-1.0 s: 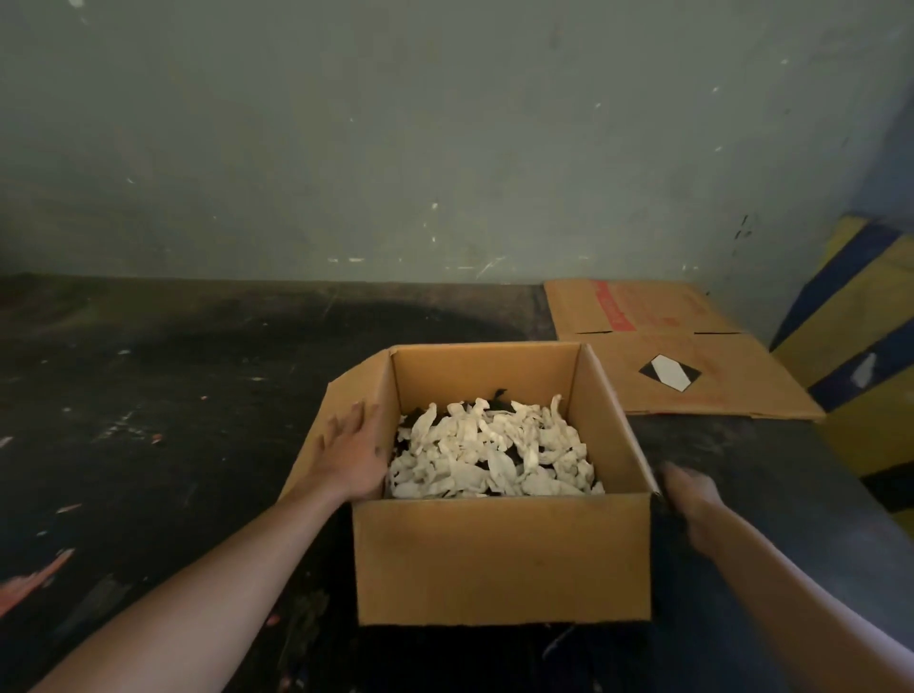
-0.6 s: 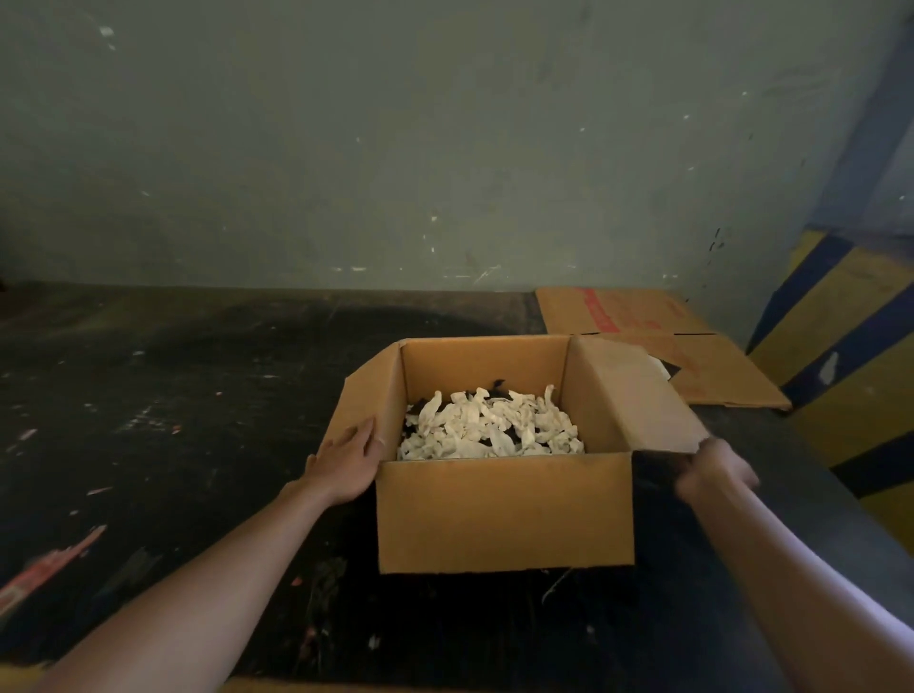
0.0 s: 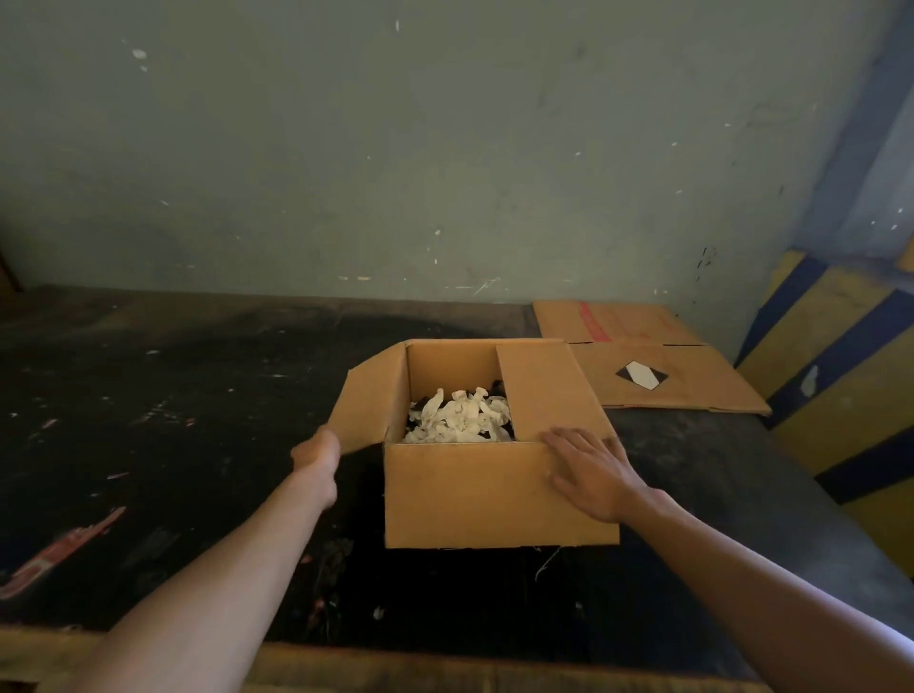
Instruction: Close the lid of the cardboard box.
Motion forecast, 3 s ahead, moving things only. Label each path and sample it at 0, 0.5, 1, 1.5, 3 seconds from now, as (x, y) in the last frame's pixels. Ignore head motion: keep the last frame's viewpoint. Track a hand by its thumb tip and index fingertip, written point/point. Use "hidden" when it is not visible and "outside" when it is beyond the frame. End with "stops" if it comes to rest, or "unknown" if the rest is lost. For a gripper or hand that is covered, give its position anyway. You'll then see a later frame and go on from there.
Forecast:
brown cardboard box with flaps: (493, 440) (500, 438) (504, 443) (497, 418) (497, 423)
left hand: (331, 433)/(317, 451) (426, 394)/(412, 363) (459, 421)/(455, 438) (381, 344)/(404, 358) (422, 379)/(394, 348)
right hand: (550, 470)/(542, 428) (615, 490)/(589, 426) (617, 488)/(600, 429) (586, 395)/(598, 365) (563, 378)/(558, 358)

